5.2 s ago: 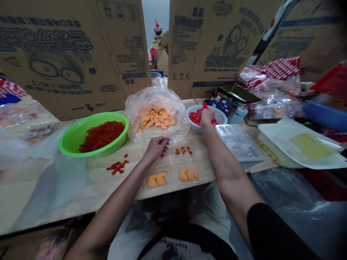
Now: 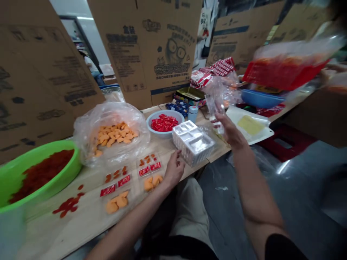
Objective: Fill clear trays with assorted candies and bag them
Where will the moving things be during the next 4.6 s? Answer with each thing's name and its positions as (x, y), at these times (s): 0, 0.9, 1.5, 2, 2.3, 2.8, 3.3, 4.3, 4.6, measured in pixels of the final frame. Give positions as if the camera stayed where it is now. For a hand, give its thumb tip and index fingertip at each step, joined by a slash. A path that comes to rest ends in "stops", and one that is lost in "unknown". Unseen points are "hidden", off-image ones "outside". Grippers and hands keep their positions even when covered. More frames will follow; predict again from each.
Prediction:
clear compartment candy tray: (115, 189) (115, 189) (115, 189) (115, 189) (115, 189) (115, 191) (112, 199) hidden hidden
clear compartment candy tray: (150, 172) (150, 172) (150, 172) (150, 172) (150, 172) (162, 164) (167, 165) stops
clear plastic tray lid: (216, 101) (116, 187) (109, 188) (110, 188) (122, 185) (120, 187) (116, 195) hidden hidden
clear plastic tray lid: (217, 103) (111, 191) (106, 192) (143, 172) (152, 169) (161, 163) (164, 166) stops
large plastic bag of orange candies: (112, 133) (112, 133) (112, 133) (112, 133) (112, 133) (112, 133) (109, 133) (120, 140) (119, 138)
left hand: (187, 160)/(185, 150) (109, 192)/(113, 188) (97, 198)/(103, 198) (100, 192)/(89, 185) (113, 190)/(106, 183) (133, 196)/(118, 185) (126, 204)/(114, 188) unknown
right hand: (212, 117)/(208, 108) (104, 197)/(103, 180) (105, 199)/(106, 177) (131, 183)/(139, 162) (146, 180)/(153, 166) (150, 176)/(149, 161) (134, 148)/(133, 145) (122, 113)/(123, 115) unknown

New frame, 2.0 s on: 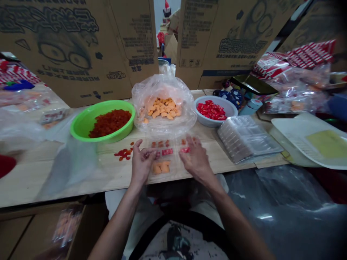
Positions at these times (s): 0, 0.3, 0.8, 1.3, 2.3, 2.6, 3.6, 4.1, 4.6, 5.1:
clear compartment candy tray: (161, 155) (161, 155) (160, 155) (156, 160) hidden hidden hidden (155, 164) stops
clear compartment candy tray: (189, 152) (189, 152) (202, 148) (207, 150) stops
clear plastic tray lid: (158, 151) (162, 152) (160, 153) (157, 158) hidden hidden hidden hidden (154, 162) (154, 162)
clear plastic tray lid: (191, 148) (192, 149) (202, 146) (206, 149) stops
large plastic bag of orange candies: (164, 105) (164, 105) (164, 105) (162, 102) (163, 113) (163, 111) (162, 106) (161, 97) (162, 99) (163, 94)
left hand: (157, 151)/(146, 142) (159, 154)/(152, 146) (175, 165)/(161, 152) (167, 169)/(158, 152) unknown
right hand: (181, 154)/(189, 137) (188, 156)/(195, 147) (190, 154)/(192, 140) (181, 123)/(178, 120) (171, 86)/(171, 89) unknown

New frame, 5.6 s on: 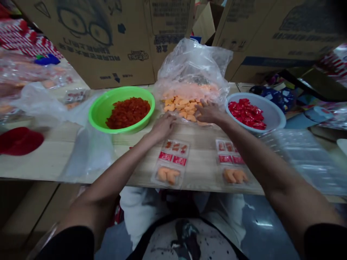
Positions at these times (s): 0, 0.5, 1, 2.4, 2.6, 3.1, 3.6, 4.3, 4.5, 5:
clear compartment candy tray: (171, 163) (188, 159) (192, 156) (193, 156) (193, 156) (187, 153) (213, 163) (200, 187) (199, 185) (204, 192)
clear plastic tray lid: (171, 162) (188, 157) (192, 155) (193, 155) (193, 155) (187, 151) (213, 161) (200, 186) (199, 184) (204, 190)
small clear plastic bag: hidden hidden (89, 164) (166, 159) (174, 157) (175, 149) (167, 147) (180, 155) stops
right hand: (197, 117)/(196, 106) (187, 152)/(188, 140) (185, 156)/(186, 142) (187, 163)/(182, 161) (190, 166)/(186, 159) (194, 149)/(193, 147) (215, 159)/(211, 154) (204, 173)/(201, 169) (204, 173)/(199, 168) (205, 178)/(196, 176)

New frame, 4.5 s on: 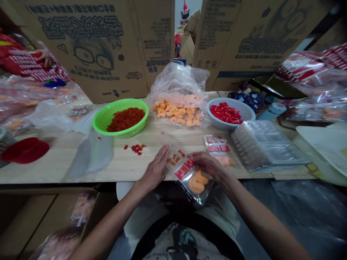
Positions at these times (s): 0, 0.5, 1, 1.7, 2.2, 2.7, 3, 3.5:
clear compartment candy tray: (188, 173) (192, 177) (186, 170) (179, 170) (181, 165) (174, 150) (175, 147) (170, 146)
clear plastic tray lid: (188, 172) (192, 175) (186, 169) (179, 168) (181, 163) (174, 148) (175, 146) (170, 145)
small clear plastic bag: (171, 146) (169, 148) (170, 146) (165, 145) (174, 149) (172, 140) (173, 139) (170, 142)
left hand: (159, 169)/(171, 151) (155, 162)/(165, 144) (157, 163)/(169, 149) (168, 162)/(171, 151) (189, 194)/(184, 162) (177, 172)/(179, 164) (173, 166)/(170, 155) (168, 165)/(168, 154)
right hand: (191, 162)/(188, 159) (191, 164)/(185, 164) (189, 157)/(184, 157) (185, 158)/(181, 151) (188, 157)/(186, 152) (175, 154)/(172, 148) (171, 150)/(171, 148) (171, 161)/(167, 157)

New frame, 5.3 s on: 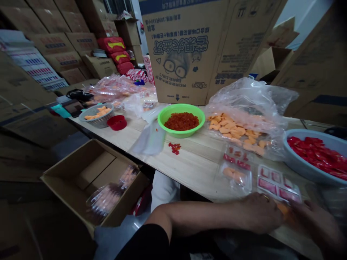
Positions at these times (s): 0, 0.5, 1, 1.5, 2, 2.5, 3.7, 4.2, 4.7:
clear compartment candy tray: (279, 195) (262, 186) (246, 177) (208, 163) (213, 169) (213, 169) (275, 194) (229, 167) (243, 198)
handful of red candy packets: (279, 191) (261, 180) (244, 169) (208, 158) (213, 165) (211, 165) (273, 188) (227, 161) (237, 189)
clear plastic tray lid: (279, 194) (262, 185) (247, 176) (208, 161) (213, 168) (213, 168) (275, 192) (230, 165) (243, 196)
small clear plastic bag: hidden hidden hidden hidden hidden (151, 140) (212, 159) stops
left hand: (277, 218)/(274, 216) (167, 139)/(169, 137) (157, 127)/(158, 125) (159, 127)/(159, 123) (165, 142)/(167, 142) (152, 148)/(151, 146) (208, 168)/(210, 171) (201, 165)/(206, 171) (199, 156)/(206, 155)

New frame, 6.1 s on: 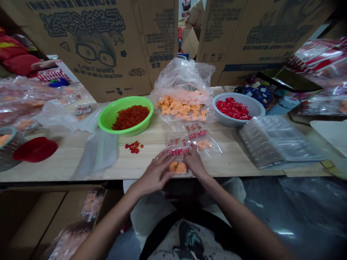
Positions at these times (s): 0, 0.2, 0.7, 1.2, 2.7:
clear compartment candy tray: (199, 136) (199, 136) (199, 136) (199, 136) (12, 217)
clear compartment candy tray: (178, 155) (173, 156) (172, 154) (168, 148) (21, 221)
handful of red candy packets: (178, 152) (173, 152) (171, 149) (167, 145) outside
clear plastic tray lid: (199, 136) (199, 136) (199, 136) (199, 136) (13, 216)
clear plastic tray lid: (178, 154) (173, 154) (172, 153) (168, 146) (18, 220)
small clear plastic bag: (203, 140) (203, 140) (203, 140) (203, 140) (14, 226)
small clear plastic bag: (176, 146) (172, 145) (171, 140) (168, 146) (30, 222)
left hand: (170, 175)/(177, 158) (175, 178)/(177, 164) (175, 173)/(170, 163) (165, 172)/(168, 161) (19, 222)/(1, 222)
right hand: (184, 152)/(187, 145) (186, 156)/(185, 146) (167, 149)/(167, 148) (166, 173)/(162, 171) (172, 161)/(171, 147)

